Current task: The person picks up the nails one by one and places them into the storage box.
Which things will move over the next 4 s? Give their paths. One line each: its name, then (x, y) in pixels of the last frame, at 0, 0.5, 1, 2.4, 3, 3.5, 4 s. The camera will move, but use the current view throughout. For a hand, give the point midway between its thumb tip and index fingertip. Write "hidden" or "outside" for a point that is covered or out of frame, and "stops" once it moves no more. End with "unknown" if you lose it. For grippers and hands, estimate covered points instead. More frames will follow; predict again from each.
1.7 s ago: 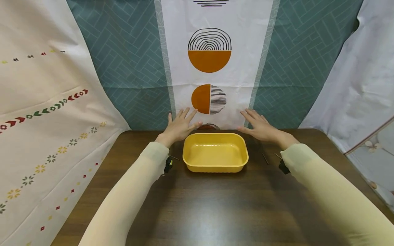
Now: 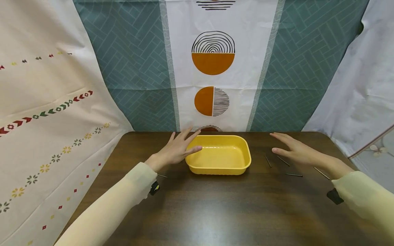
left hand: (198, 139) (197, 143) (194, 144) (190, 145) stops
right hand: (270, 142) (277, 146) (279, 150) (283, 160) (285, 162) (285, 166) (285, 170)

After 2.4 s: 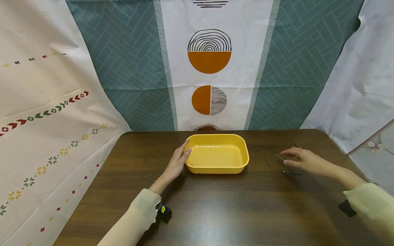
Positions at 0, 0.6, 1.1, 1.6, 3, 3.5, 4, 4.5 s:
metal nail: (292, 173) (292, 173) (292, 173) (292, 173) (288, 171) (288, 170) (286, 162) (281, 156)
right hand: (281, 158) (282, 160) (283, 164) (283, 168) (285, 171) (285, 169) (283, 162) (276, 153)

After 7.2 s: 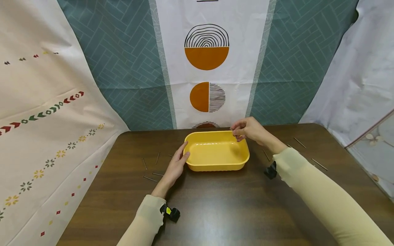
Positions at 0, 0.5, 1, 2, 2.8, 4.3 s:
metal nail: (236, 134) (227, 135) (221, 136) (209, 141) (202, 143) (201, 152)
right hand: (230, 131) (222, 132) (217, 133) (205, 138) (197, 140) (197, 148)

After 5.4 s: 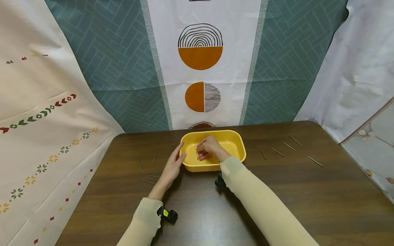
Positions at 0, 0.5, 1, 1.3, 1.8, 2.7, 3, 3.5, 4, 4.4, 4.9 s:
right hand: (194, 149) (195, 149) (195, 149) (195, 148) (197, 142) (211, 133) (217, 129) (236, 125) (252, 126) (261, 128) (264, 134)

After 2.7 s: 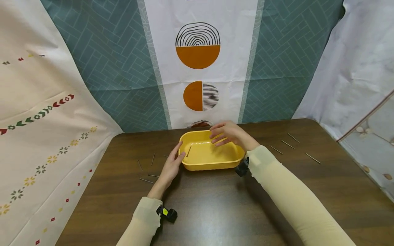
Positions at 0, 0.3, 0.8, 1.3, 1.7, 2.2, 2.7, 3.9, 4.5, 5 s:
right hand: (210, 132) (215, 128) (235, 123) (250, 125) (259, 126) (262, 133) (261, 138) (258, 146) (256, 150) (257, 150)

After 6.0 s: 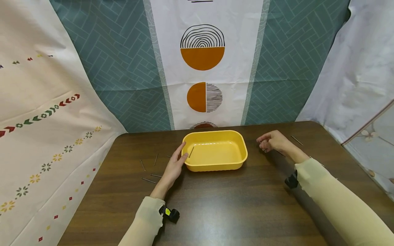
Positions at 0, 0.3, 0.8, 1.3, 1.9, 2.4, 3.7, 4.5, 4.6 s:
metal nail: (261, 145) (261, 142) (260, 140) (257, 137) (255, 136) (251, 135) (239, 134) (227, 137) (225, 138)
right hand: (259, 144) (258, 142) (257, 140) (253, 137) (250, 135) (247, 133) (235, 133) (223, 136) (222, 137)

